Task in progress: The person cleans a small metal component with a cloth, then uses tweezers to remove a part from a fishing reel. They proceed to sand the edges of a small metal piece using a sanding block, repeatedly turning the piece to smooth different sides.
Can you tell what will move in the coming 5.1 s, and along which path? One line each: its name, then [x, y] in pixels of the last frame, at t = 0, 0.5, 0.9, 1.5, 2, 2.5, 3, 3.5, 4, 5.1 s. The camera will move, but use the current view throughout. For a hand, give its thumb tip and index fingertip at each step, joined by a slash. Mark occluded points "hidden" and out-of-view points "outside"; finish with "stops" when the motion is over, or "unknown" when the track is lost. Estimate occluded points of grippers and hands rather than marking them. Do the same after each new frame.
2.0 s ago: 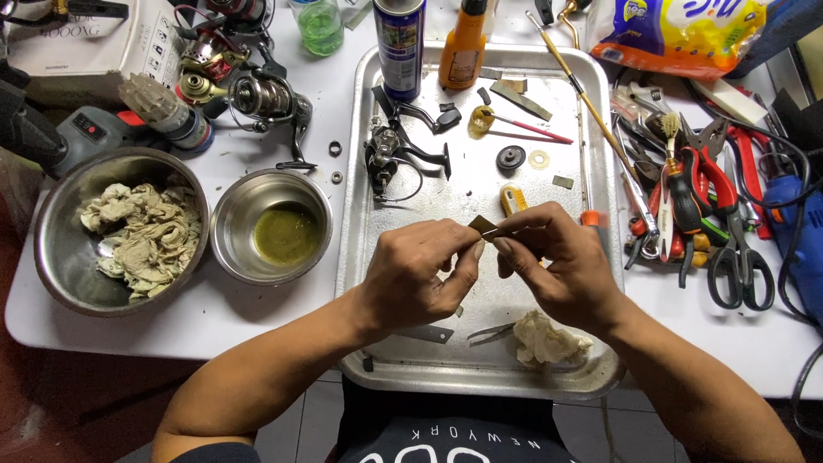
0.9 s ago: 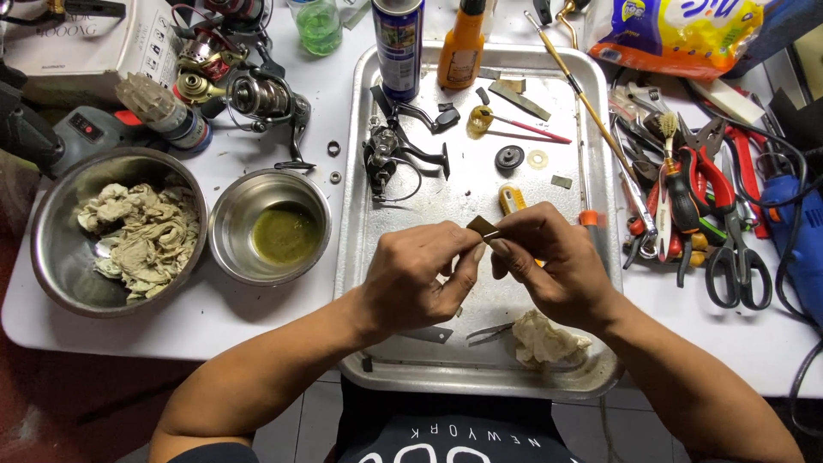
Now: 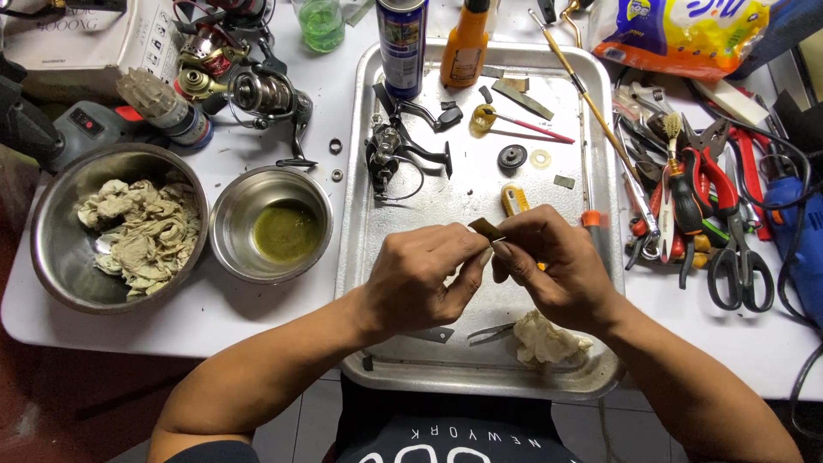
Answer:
small folded strip of sandpaper: [486, 230] [487, 231] [518, 208] [501, 241] [505, 231] [504, 250] [510, 259] [505, 254] [494, 236] [493, 239]
left hand: [486, 252]/[492, 256] [484, 254]/[490, 258] [465, 224]/[474, 242] [471, 232]/[481, 250] [481, 241]/[486, 258] [477, 236]/[486, 259] [482, 246]/[490, 266] [488, 249]/[491, 267] [478, 238]/[486, 255] [481, 238]/[489, 256]
right hand: [497, 249]/[488, 233] [495, 249]/[486, 236] [529, 215]/[518, 204] [511, 241]/[503, 232] [508, 248]/[509, 205] [510, 248]/[496, 244] [513, 249]/[501, 252] [512, 256]/[500, 248] [509, 259]/[500, 252] [509, 252]/[500, 247]

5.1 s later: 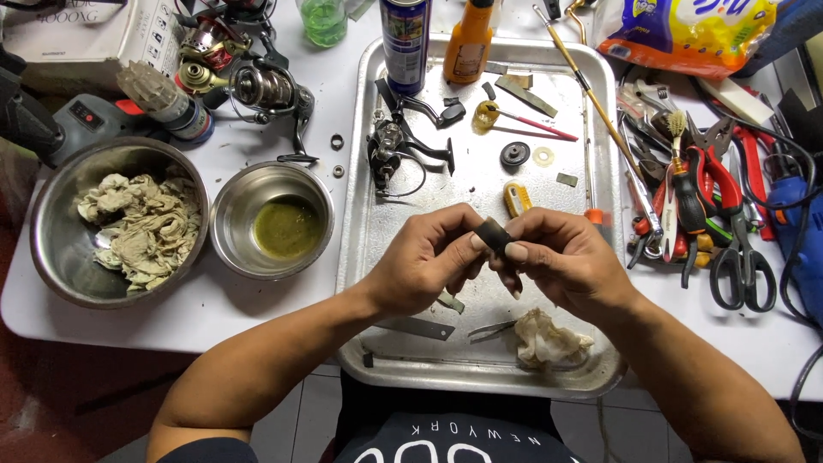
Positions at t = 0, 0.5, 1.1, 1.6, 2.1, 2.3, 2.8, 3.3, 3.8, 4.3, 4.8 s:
small folded strip of sandpaper: [495, 237] [493, 239] [494, 240] [494, 239] [490, 241] [493, 236] [493, 236] [491, 236] [493, 234] [497, 231] [499, 220]
left hand: [484, 236]/[491, 253] [485, 239]/[490, 257] [486, 241]/[491, 259] [484, 236]/[490, 254] [483, 242]/[485, 258] [480, 236]/[485, 251] [480, 234]/[486, 252] [480, 234]/[481, 253] [479, 232]/[483, 250] [473, 223]/[478, 242] [466, 221]/[462, 241]
right hand: [511, 250]/[502, 245] [508, 245]/[501, 243] [509, 247]/[500, 244] [514, 248]/[506, 243] [515, 248]/[504, 241] [516, 248]/[506, 241] [518, 248]/[508, 240] [516, 248]/[505, 241] [522, 247]/[510, 240] [527, 241]/[515, 236] [528, 226]/[509, 225]

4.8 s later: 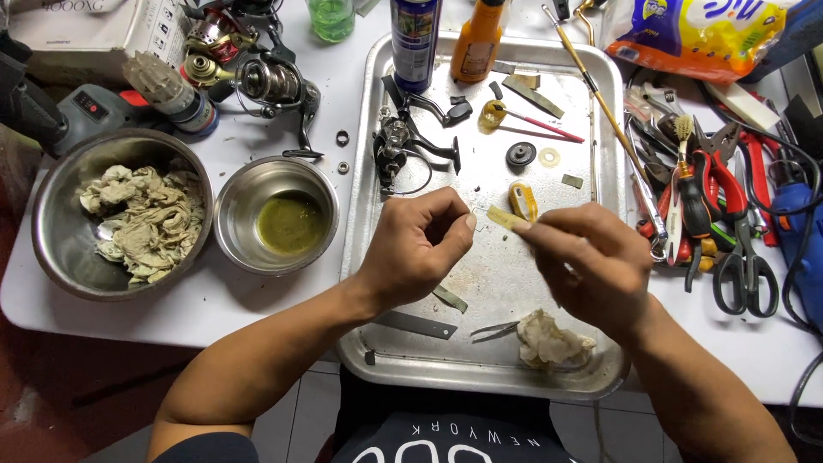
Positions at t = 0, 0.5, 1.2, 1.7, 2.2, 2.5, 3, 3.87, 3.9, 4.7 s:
small folded strip of sandpaper: [507, 220] [498, 233] [491, 230] [489, 227] [486, 223] stops
left hand: [474, 220]/[469, 240] [474, 221]/[469, 242] [481, 241]/[482, 258] [473, 231]/[470, 248] [475, 230]/[477, 246] [475, 231]/[476, 244] [474, 223]/[473, 238] [474, 228]/[478, 242] [474, 229]/[478, 244] [471, 223]/[473, 241]
right hand: [535, 226]/[517, 226] [522, 249]/[510, 249] [514, 251]/[503, 251] [528, 253]/[493, 239] [527, 245]/[492, 231] [534, 243]/[495, 230] [514, 248]/[489, 238] [514, 256]/[485, 238] stops

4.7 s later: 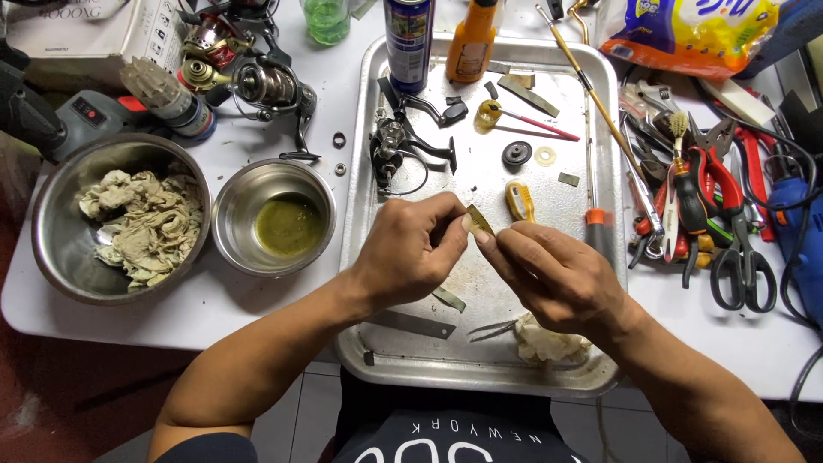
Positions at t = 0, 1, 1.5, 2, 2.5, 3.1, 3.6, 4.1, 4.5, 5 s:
small folded strip of sandpaper: [478, 219] [480, 219] [479, 220] [506, 225] [480, 231] [493, 223] [507, 205] [490, 244] [488, 249] [485, 254]
tiny bent metal wire spring: hidden hidden hidden [464, 213] [469, 217] [474, 222] [483, 231] hidden hidden hidden
left hand: [466, 222]/[469, 239] [467, 226]/[469, 241] [470, 232]/[471, 245] [457, 213]/[456, 236] [478, 239]/[476, 261] [468, 218]/[471, 240] [478, 233]/[476, 252] [488, 255]/[487, 267] stops
right hand: [513, 254]/[482, 239] [516, 249]/[479, 238] [516, 258]/[481, 241] [538, 236]/[519, 231] [512, 247]/[495, 241] [508, 245]/[491, 236] [551, 217]/[522, 208] [505, 242]/[500, 254] [506, 242]/[506, 260] [499, 245]/[500, 263]

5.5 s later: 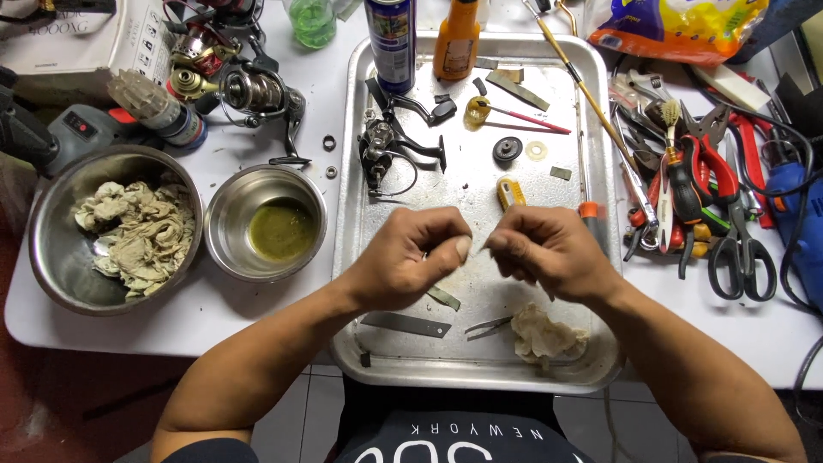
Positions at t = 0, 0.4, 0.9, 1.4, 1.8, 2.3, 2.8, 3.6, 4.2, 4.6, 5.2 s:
small folded strip of sandpaper: [486, 244] [496, 230] [481, 270] [483, 269] [476, 270] [478, 269] [481, 265] [490, 223] [481, 231] stops
tiny bent metal wire spring: hidden hidden hidden [481, 268] [472, 269] [481, 267] [482, 266] [488, 245] stops
left hand: [468, 248]/[471, 261] [469, 246]/[470, 265] [475, 250]/[476, 261] [473, 265]/[471, 271] [465, 262]/[480, 253] [476, 293]/[482, 258] [476, 273]/[473, 266] [483, 244]/[482, 249] [483, 251]/[485, 265] stops
right hand: [492, 235]/[497, 259] [516, 227]/[513, 253] [498, 260]/[509, 283] [498, 262]/[486, 263] [504, 258]/[493, 264] [511, 262]/[503, 267] [501, 259]/[496, 263] [497, 237]/[492, 247] [493, 245]/[494, 224] [492, 246]/[495, 233] [491, 242]/[496, 222]

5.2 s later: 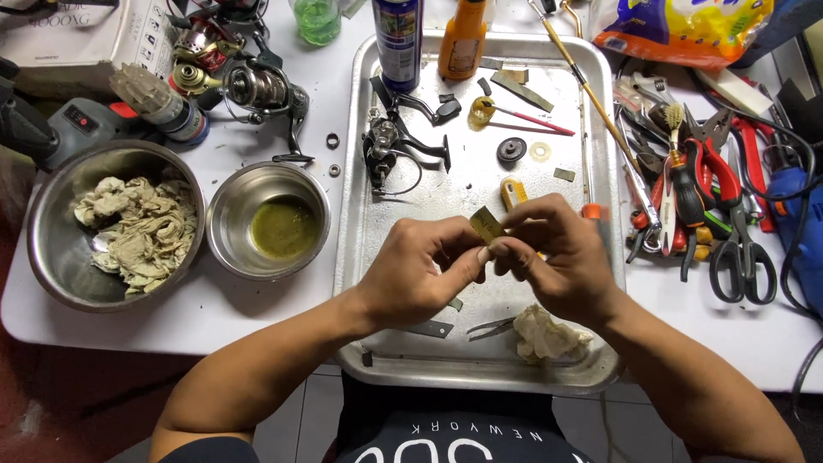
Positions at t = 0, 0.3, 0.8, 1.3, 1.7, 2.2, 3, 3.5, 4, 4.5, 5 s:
small folded strip of sandpaper: [487, 226] [488, 230] [493, 236] [492, 240] [536, 206] [533, 209] [495, 236] [515, 214] [498, 240] stops
tiny bent metal wire spring: [490, 250] [491, 251] [495, 252] [493, 252] [493, 238] [496, 252] [491, 248] [478, 224] [486, 238] [490, 237] [489, 245]
left hand: [489, 252]/[491, 263] [487, 252]/[487, 266] [487, 254]/[492, 264] [482, 256]/[486, 263] [479, 245]/[486, 255] [485, 254]/[492, 266] [489, 249]/[489, 264] [466, 231]/[466, 245] [481, 243]/[485, 250] [485, 252]/[489, 259] [485, 252]/[486, 261]
right hand: [497, 243]/[502, 224] [497, 241]/[494, 243] [502, 248]/[496, 249] [499, 253]/[493, 236] [538, 225]/[526, 214] [534, 226]/[524, 209] [513, 244]/[506, 232] [522, 219]/[520, 221] [498, 247]/[505, 251] [499, 236]/[493, 237] [502, 239]/[504, 262]

